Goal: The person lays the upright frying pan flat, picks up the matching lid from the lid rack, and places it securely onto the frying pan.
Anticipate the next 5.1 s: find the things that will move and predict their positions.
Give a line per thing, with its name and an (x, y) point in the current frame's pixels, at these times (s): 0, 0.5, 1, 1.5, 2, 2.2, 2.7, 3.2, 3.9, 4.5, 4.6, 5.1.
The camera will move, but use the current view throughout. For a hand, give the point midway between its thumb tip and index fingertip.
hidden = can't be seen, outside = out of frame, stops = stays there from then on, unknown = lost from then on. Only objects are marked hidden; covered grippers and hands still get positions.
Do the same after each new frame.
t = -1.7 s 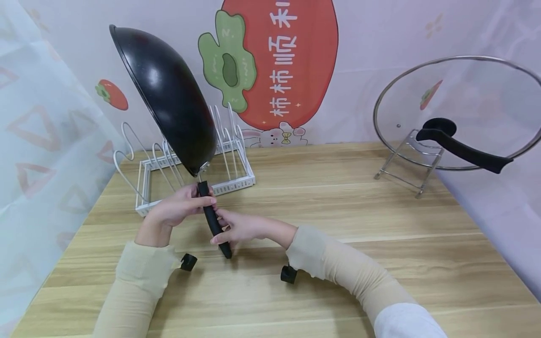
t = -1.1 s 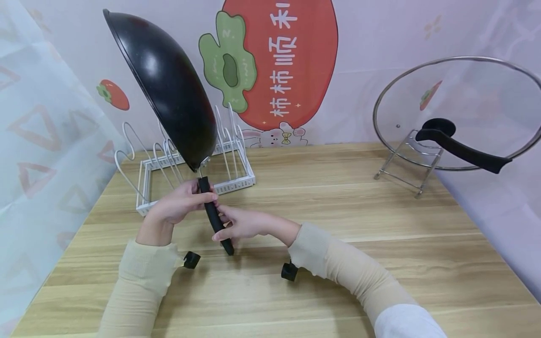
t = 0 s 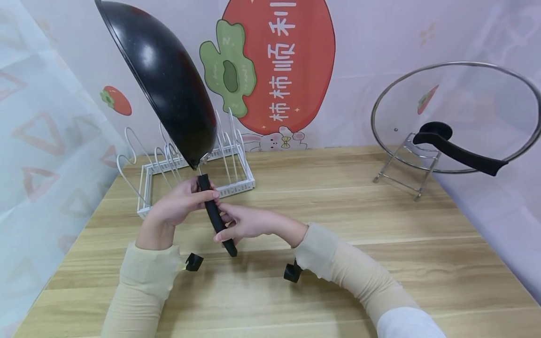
black frying pan: (165, 84) (163, 79) (169, 73) (174, 70) (189, 65) (191, 65) (203, 62) (214, 58) (221, 59) (236, 59) (238, 59) (246, 61)
left hand: (214, 195) (217, 193) (219, 190) (222, 188) (226, 187) (229, 185) (234, 181) (240, 178) (246, 175) (255, 173) (257, 173) (263, 175)
right hand: (210, 224) (213, 223) (215, 220) (217, 218) (221, 215) (223, 215) (228, 209) (231, 206) (237, 203) (246, 202) (248, 202) (254, 204)

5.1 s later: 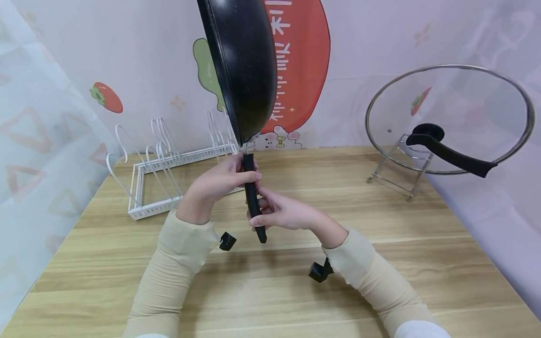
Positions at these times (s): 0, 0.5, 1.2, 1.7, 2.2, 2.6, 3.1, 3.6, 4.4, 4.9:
black frying pan: (241, 59) (252, 62) (260, 69) (265, 73) (271, 74) (272, 75) (276, 79) (277, 87) (280, 97) (282, 99)
left hand: (258, 175) (265, 179) (269, 183) (271, 186) (274, 187) (274, 189) (275, 193) (276, 198) (277, 205) (278, 206)
right hand: (248, 204) (253, 207) (256, 210) (258, 212) (260, 216) (259, 220) (257, 226) (257, 229) (258, 235) (258, 238)

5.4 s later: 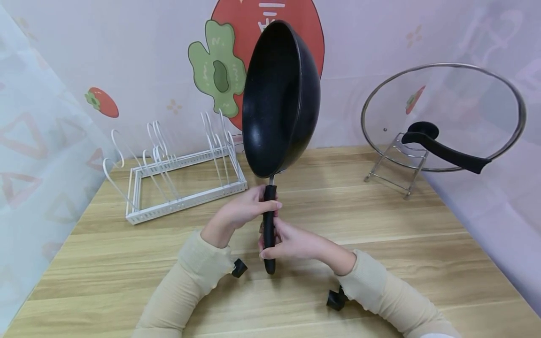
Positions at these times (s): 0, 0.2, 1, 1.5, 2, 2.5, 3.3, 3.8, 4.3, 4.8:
black frying pan: (281, 100) (282, 100) (285, 104) (292, 112) (297, 116) (298, 122) (301, 129) (299, 139) (296, 147) (296, 152)
left hand: (278, 206) (278, 205) (282, 207) (286, 212) (288, 213) (287, 214) (288, 216) (288, 220) (287, 226) (286, 228)
right hand: (260, 246) (260, 246) (263, 248) (267, 249) (266, 248) (266, 252) (269, 256) (268, 259) stops

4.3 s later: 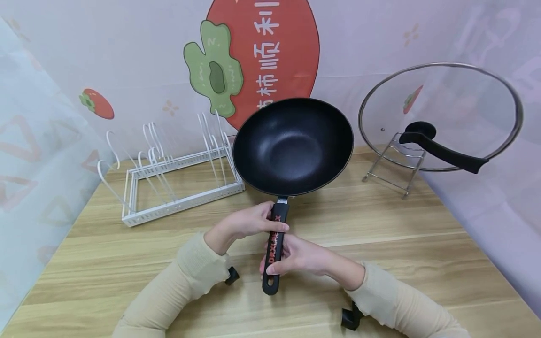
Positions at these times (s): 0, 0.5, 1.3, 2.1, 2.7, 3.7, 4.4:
black frying pan: (292, 147) (293, 153) (296, 160) (296, 165) (297, 169) (297, 174) (298, 175)
left hand: (284, 227) (283, 230) (283, 234) (288, 239) (290, 242) (289, 245) (286, 245)
right hand: (265, 261) (264, 263) (262, 266) (268, 272) (269, 275) (268, 280) (260, 278)

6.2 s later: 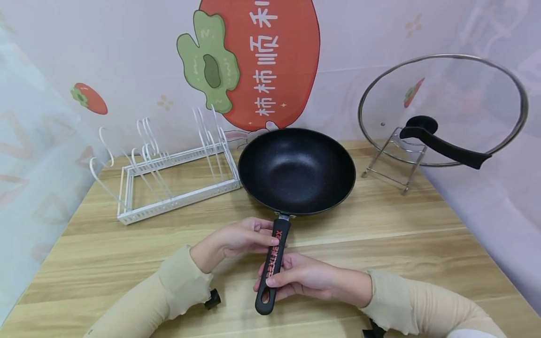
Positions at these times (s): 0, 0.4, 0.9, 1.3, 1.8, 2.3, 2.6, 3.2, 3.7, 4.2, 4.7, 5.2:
left hand: (282, 240) (278, 237) (275, 236) (271, 237) (264, 219) (266, 183) (275, 170) (304, 162) (318, 149) (336, 143) (354, 133) (369, 132)
right hand: (263, 280) (262, 281) (270, 289) (274, 286) (282, 280) (288, 269) (293, 257) (316, 221) (339, 188) (367, 159) (402, 133) (422, 120)

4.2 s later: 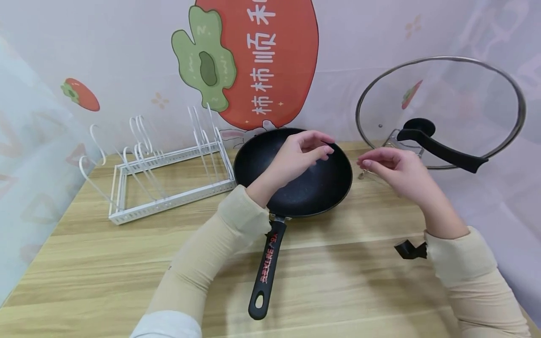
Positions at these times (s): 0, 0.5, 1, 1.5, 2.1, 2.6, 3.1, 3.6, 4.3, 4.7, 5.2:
left hand: (334, 145) (352, 134) (367, 133) (367, 138) (381, 144) (381, 143) (388, 144) stops
right hand: (364, 161) (400, 136) (420, 123) (425, 123) (421, 128) (419, 128) (419, 128) (419, 128) (415, 128) stops

